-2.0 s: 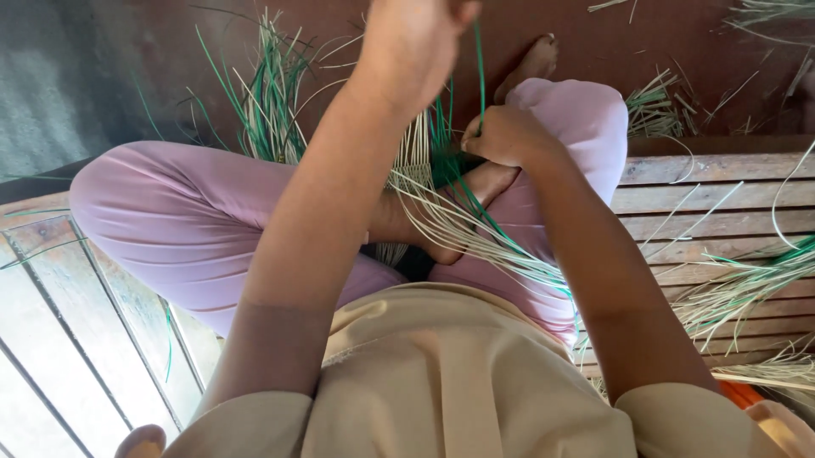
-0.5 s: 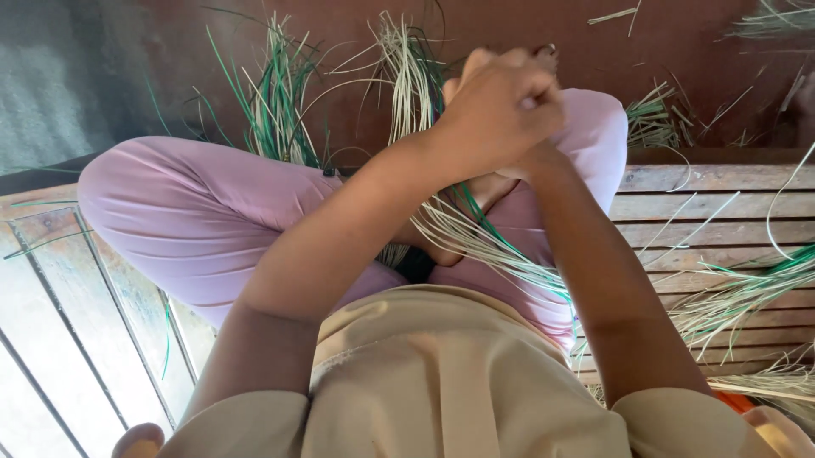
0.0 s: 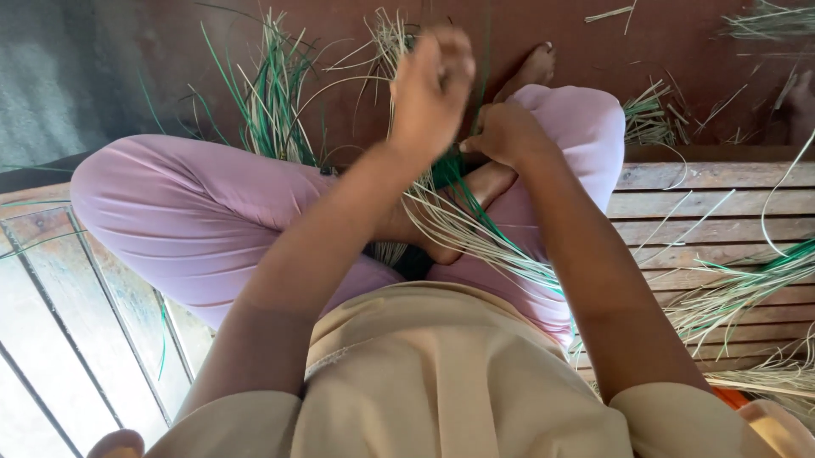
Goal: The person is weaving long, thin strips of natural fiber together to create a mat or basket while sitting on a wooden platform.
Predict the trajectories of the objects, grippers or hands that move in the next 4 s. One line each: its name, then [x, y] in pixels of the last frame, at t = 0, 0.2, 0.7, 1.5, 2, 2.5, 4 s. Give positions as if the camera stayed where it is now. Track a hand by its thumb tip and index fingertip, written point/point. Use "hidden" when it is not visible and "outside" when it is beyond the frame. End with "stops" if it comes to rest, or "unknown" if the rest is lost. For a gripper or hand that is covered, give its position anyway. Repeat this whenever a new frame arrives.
green and cream woven piece with loose strands: [430, 168] [430, 166] [435, 168] [417, 178] [417, 174] [418, 174] [422, 168]
long green fiber strip: [481, 87] [501, 87] [458, 136] [311, 200] [290, 192] [291, 192] [279, 159]
left hand: [462, 68]/[461, 46] [457, 147]/[464, 140] [446, 148]/[442, 151] [241, 226]/[239, 233] [211, 207]/[210, 219] [213, 208]/[209, 224] [173, 168]/[170, 174]
right hand: [470, 149]/[490, 139] [481, 137]/[481, 137] [477, 144]/[468, 146] [469, 152]/[462, 145] [469, 150]/[468, 148] [474, 147]/[465, 142] [478, 133]/[473, 126]

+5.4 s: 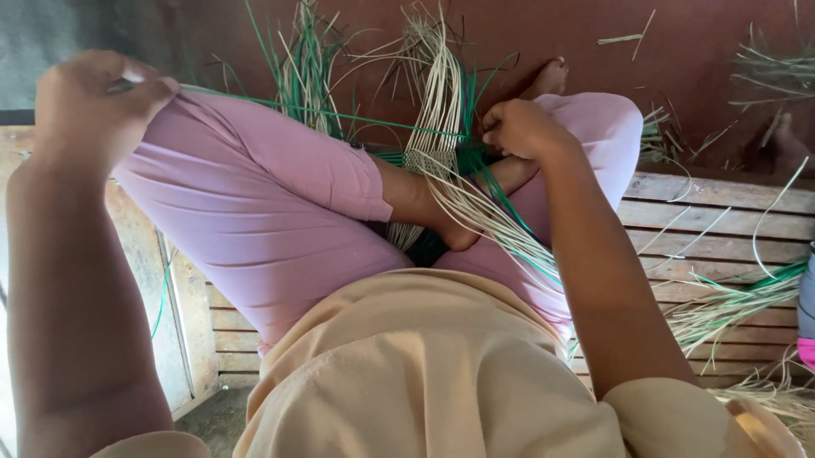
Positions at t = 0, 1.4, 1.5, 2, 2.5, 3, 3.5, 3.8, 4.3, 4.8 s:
long green fiber strip: [312, 112] [379, 150] [381, 153] [384, 151] [384, 152] [388, 153] hidden hidden hidden hidden
left hand: [161, 93]/[151, 89] [153, 183]/[149, 163] [154, 183]/[149, 163] [154, 185]/[150, 168] [153, 192]/[149, 178] [154, 194]/[149, 182] [126, 109]/[123, 88] [403, 128]/[409, 119] [420, 138]/[425, 127] [408, 139]/[416, 139]
right hand: [493, 140]/[486, 134] [488, 140]/[484, 120] [487, 142]/[484, 124] [486, 141]/[482, 122] [493, 135]/[487, 120] [493, 136]/[487, 123] [493, 152]/[491, 137] [489, 147]/[494, 133] [495, 149]/[493, 125] [497, 112]/[495, 107]

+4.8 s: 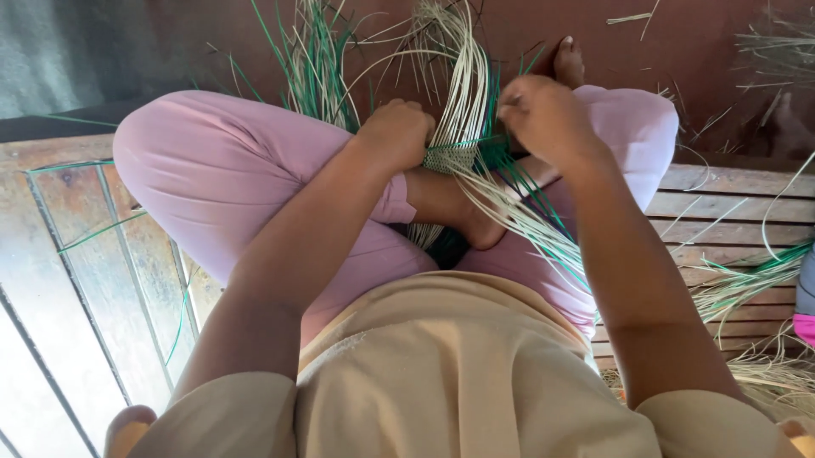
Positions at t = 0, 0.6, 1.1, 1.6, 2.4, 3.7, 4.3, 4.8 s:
left hand: [412, 144]/[419, 143] [421, 150]/[411, 138] [420, 143]/[423, 142] [418, 143]/[422, 150] [420, 145]/[420, 144] [428, 153]/[416, 144] [420, 145]/[411, 148] [417, 152]/[411, 151]
right hand: [505, 117]/[503, 112] [437, 131]/[435, 132] [435, 167]/[431, 157] [436, 177]/[434, 172] [441, 168]/[448, 166] [435, 129]/[443, 125] [432, 169]/[436, 164] [435, 171]/[442, 169]

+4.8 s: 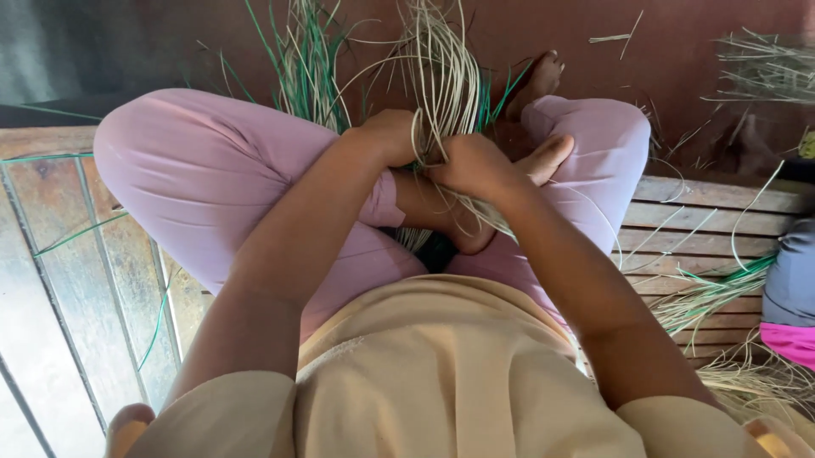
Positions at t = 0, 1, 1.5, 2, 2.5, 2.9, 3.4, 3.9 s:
left hand: [415, 148]/[408, 147] [416, 149]/[408, 146] [413, 139]/[403, 151] [416, 147]/[413, 153] [421, 150]/[416, 146] [422, 152]/[420, 144] [416, 133]/[410, 148] [436, 139]/[420, 142]
right hand: [434, 167]/[440, 166] [435, 116]/[429, 119] [429, 128]/[434, 126] [434, 146]/[442, 136] [438, 159]/[451, 167] [452, 75]/[453, 68] [434, 144]/[433, 137] [442, 159]/[445, 149]

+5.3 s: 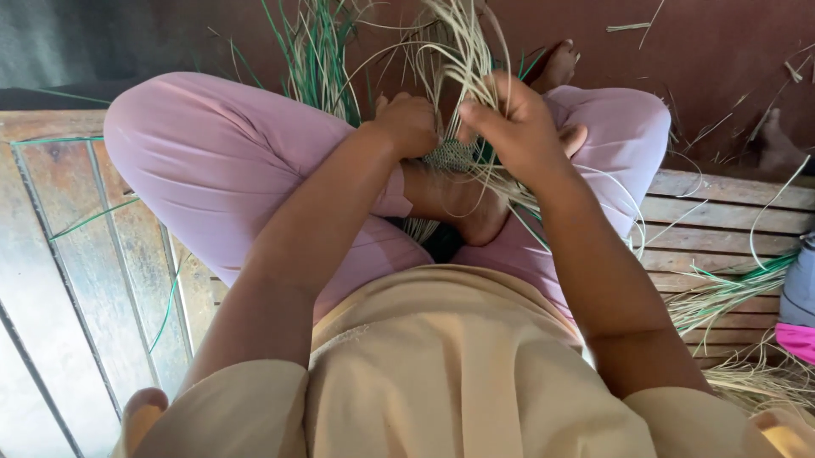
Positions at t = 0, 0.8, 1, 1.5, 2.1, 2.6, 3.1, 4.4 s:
left hand: [435, 133]/[428, 142] [436, 145]/[431, 137] [431, 130]/[421, 143] [441, 129]/[430, 137] [454, 132]/[440, 141] [435, 145]/[429, 143] [438, 127]/[428, 139] [449, 127]/[432, 137]
right hand: [450, 122]/[459, 117] [464, 71]/[467, 56] [451, 112]/[462, 123] [458, 130]/[464, 119] [455, 165]/[462, 156] [466, 77]/[466, 85] [446, 145]/[455, 142] [446, 112]/[469, 135]

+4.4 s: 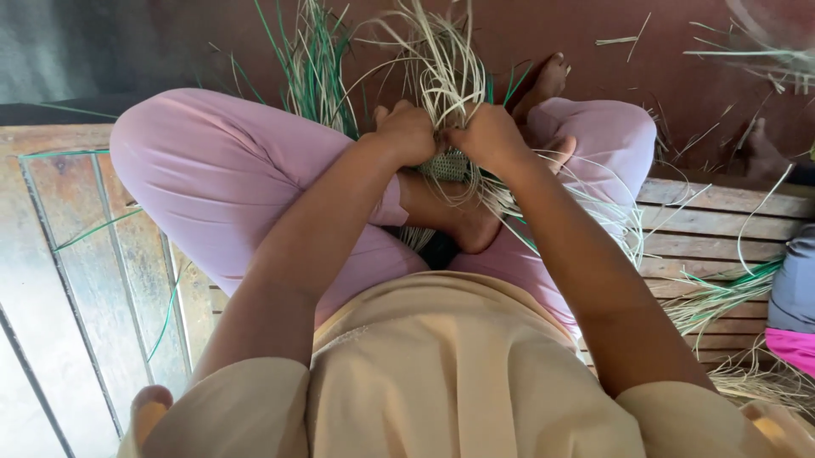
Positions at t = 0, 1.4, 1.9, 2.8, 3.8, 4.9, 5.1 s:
left hand: [446, 133]/[429, 143] [441, 155]/[420, 143] [450, 149]/[435, 132] [446, 132]/[434, 128] [446, 147]/[434, 144] [438, 147]/[436, 141] [446, 152]/[433, 139]
right hand: [443, 119]/[465, 140] [455, 91]/[456, 92] [454, 111]/[467, 131] [452, 160]/[466, 164] [445, 147]/[451, 153] [458, 156]/[467, 168] [467, 127]/[460, 147]

